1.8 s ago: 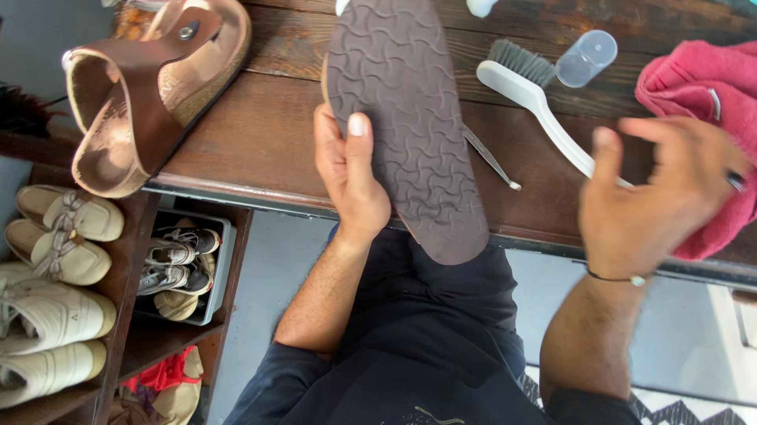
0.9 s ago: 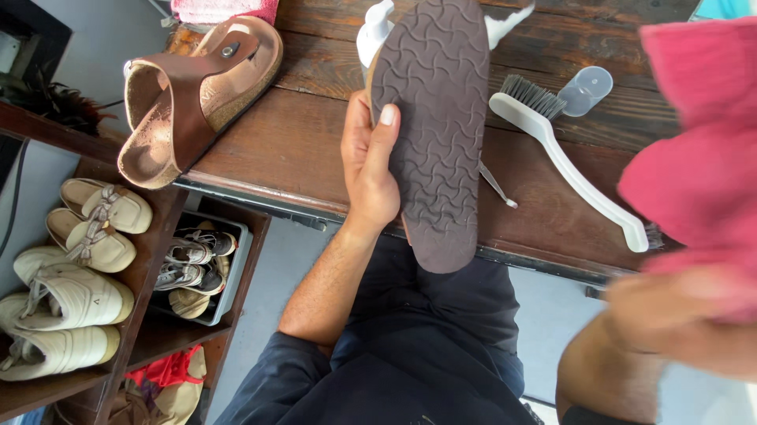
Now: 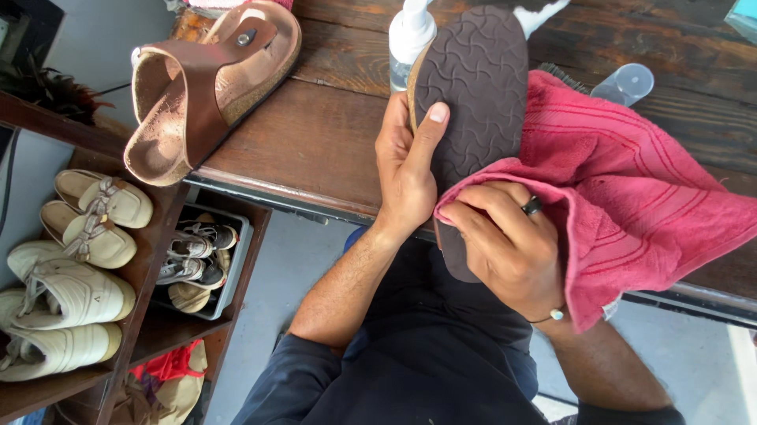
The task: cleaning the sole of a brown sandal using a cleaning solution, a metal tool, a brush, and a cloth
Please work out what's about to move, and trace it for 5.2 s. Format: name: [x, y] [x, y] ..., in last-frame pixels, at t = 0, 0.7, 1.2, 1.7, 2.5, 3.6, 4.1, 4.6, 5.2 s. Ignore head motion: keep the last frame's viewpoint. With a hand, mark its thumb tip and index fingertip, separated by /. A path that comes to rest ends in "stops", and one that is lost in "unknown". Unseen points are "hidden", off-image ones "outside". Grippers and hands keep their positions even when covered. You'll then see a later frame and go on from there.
brown sandal with dark patterned sole: [470, 128] [480, 140] [472, 136] [472, 145] [468, 146] [477, 140] [471, 143] [463, 144] [505, 179]
pink cloth: [609, 189] [681, 169] [700, 183] stops
white brush with grey bristles: [562, 77] [562, 77] [562, 77] [721, 135] [534, 229] [536, 277] [553, 280] [568, 149] [541, 99]
left hand: [435, 106]/[435, 104] [443, 115]/[444, 109] [439, 126]/[435, 109] [412, 122]/[433, 130] [398, 112]/[427, 118] [407, 100]/[445, 98] [401, 99]/[436, 82] [393, 103]/[428, 84] [300, 197]/[366, 142]
right hand: [454, 205]/[443, 209] [688, 155]/[692, 150] [578, 164]/[582, 155] [705, 153]/[752, 117] [514, 226]/[516, 225] [518, 274]/[510, 257] [542, 279]/[534, 258] [567, 154]/[560, 146] [601, 243]/[709, 177]

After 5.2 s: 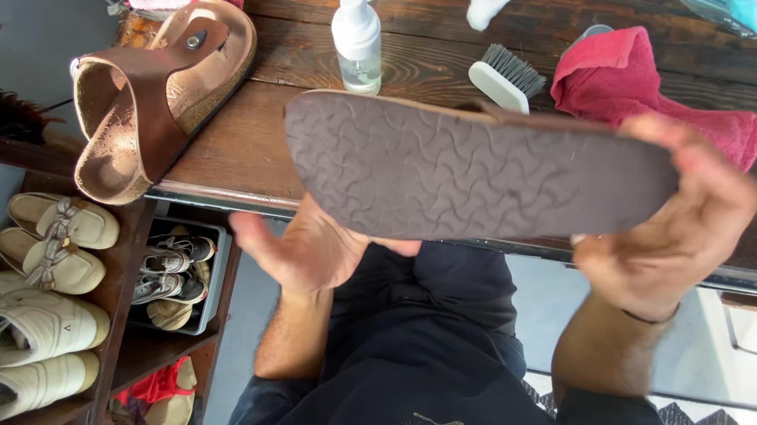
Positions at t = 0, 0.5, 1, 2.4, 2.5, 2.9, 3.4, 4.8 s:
brown sandal with dark patterned sole: [473, 168] [493, 203] [447, 194] [435, 193] stops
clear foam bottle with white pump: [357, 44] [357, 44] [357, 44] [491, 201] [488, 198] [500, 195] hidden [399, 35]
metal tweezers with cotton tip: [496, 173] [496, 173] [496, 173] [496, 173] [496, 173] [496, 173] [496, 173] [581, 106]
left hand: [268, 202]/[333, 140] [411, 366]/[439, 309] [428, 125]/[435, 139] [400, 94]/[438, 107] [399, 93]/[437, 107] [395, 96]/[431, 117] [393, 99]/[429, 121] [384, 103]/[418, 127]
right hand: [571, 224]/[665, 152] [595, 115]/[588, 64] [505, 94]/[484, 64] [493, 189]/[468, 128] [487, 183]/[464, 126] [524, 171]/[502, 64] unknown

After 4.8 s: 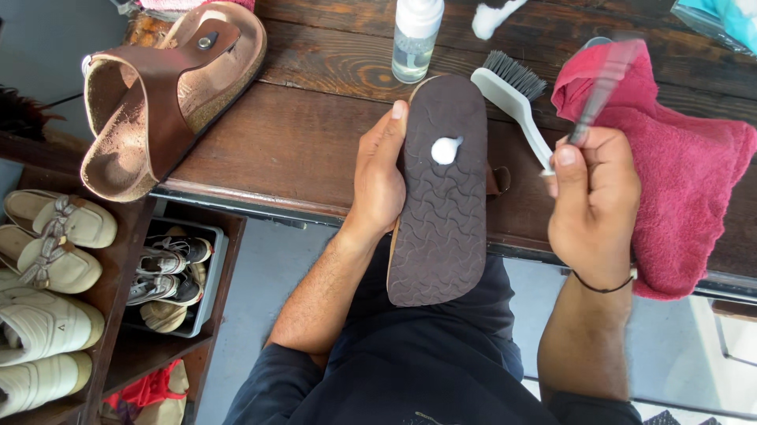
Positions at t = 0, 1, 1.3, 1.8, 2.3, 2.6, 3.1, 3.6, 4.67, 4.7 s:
brown sandal with dark patterned sole: [440, 192] [438, 187] [440, 186] [440, 185] [443, 184] [442, 186] [443, 186] [449, 176] stops
metal tweezers with cotton tip: [588, 114] [524, 184] [516, 201] [528, 189] [553, 170] [543, 180] [551, 210] [546, 227] [519, 237] [517, 236]
left hand: [398, 107]/[430, 131] [404, 113]/[409, 153] [404, 113]/[409, 152] [404, 111]/[404, 152] [404, 113]/[408, 152] [405, 114]/[407, 153] [413, 116]/[410, 155] [408, 120]/[404, 158] [400, 123]/[396, 161] [400, 123]/[396, 161]
right hand: [559, 152]/[556, 153] [469, 194]/[499, 185] [468, 206]/[493, 195] [468, 203]/[495, 191] [497, 174]/[528, 164] [491, 190]/[514, 178] [497, 203]/[517, 192] [505, 198]/[534, 204] [495, 197]/[521, 220] [494, 196]/[519, 220]

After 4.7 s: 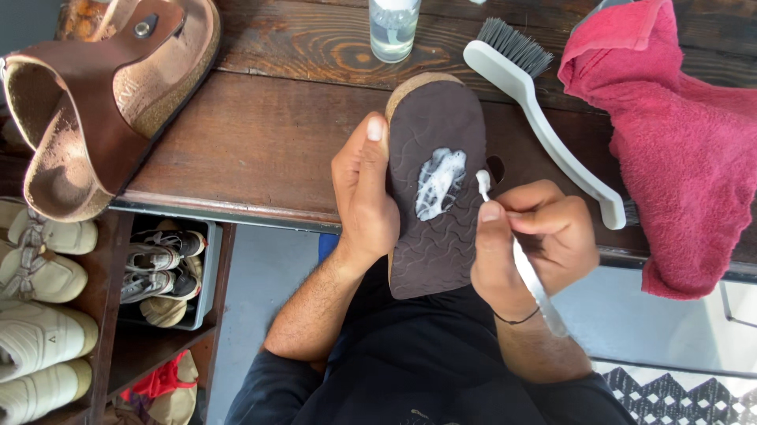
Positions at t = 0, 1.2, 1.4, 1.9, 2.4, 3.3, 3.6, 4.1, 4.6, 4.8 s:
metal tweezers with cotton tip: [520, 254] [518, 260] [512, 256] [514, 265] [518, 254] [509, 260] [527, 268] [506, 265] [506, 269] [496, 274]
left hand: [375, 126]/[375, 169] [377, 134]/[377, 175] [376, 135]/[377, 175] [375, 136]/[375, 176] [376, 136]/[376, 176] [376, 132]/[399, 174] [376, 134]/[397, 174] [376, 137]/[374, 177] stops
right hand: [493, 204]/[522, 232] [484, 208]/[513, 236] [484, 205]/[516, 235] [480, 209]/[510, 238] [491, 203]/[521, 231] [469, 204]/[501, 238] [479, 207]/[513, 239] [485, 202]/[512, 234] [479, 207]/[505, 240] [471, 206]/[493, 245]

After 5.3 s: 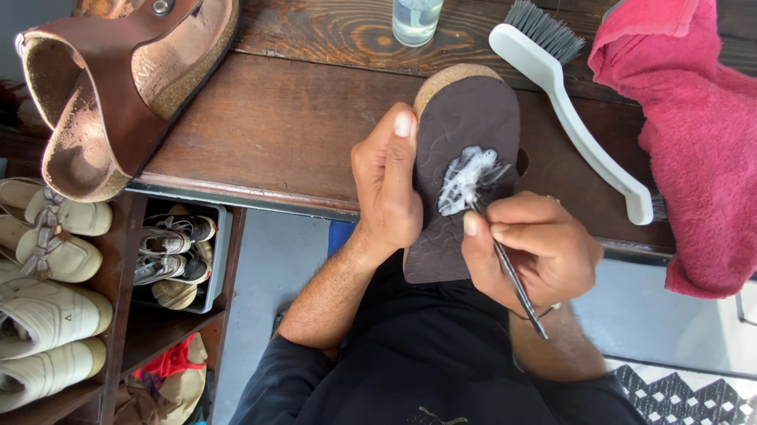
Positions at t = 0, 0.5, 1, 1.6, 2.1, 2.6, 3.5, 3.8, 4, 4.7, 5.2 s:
metal tweezers with cotton tip: [505, 262] [535, 232] [538, 238] [549, 249] [542, 244] [520, 233] [541, 278] [527, 258] [507, 265] [516, 266] [519, 258]
right hand: [487, 209]/[521, 230] [482, 195]/[515, 203] [474, 204]/[514, 213] [485, 227]/[521, 230] [488, 218]/[531, 228] [470, 196]/[511, 211] [468, 247]/[505, 250] [476, 211]/[509, 224] [467, 210]/[498, 230] [465, 203]/[494, 232] [462, 206]/[502, 231]

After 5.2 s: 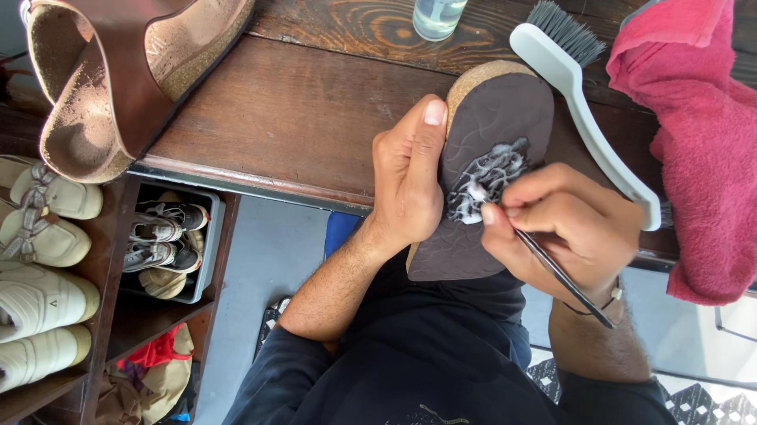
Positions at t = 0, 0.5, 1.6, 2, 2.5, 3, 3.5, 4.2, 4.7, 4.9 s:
metal tweezers with cotton tip: [543, 256] [552, 265] [559, 272] [542, 264] [552, 272] [553, 274] [568, 277] [526, 274] [522, 278] [545, 268]
right hand: [486, 201]/[526, 228] [492, 196]/[528, 234] [504, 209]/[540, 235] [486, 202]/[519, 225] [500, 200]/[528, 232] [510, 206]/[539, 248] [524, 213]/[556, 240] [511, 196]/[527, 242] [498, 203]/[525, 248] [516, 199]/[539, 237]

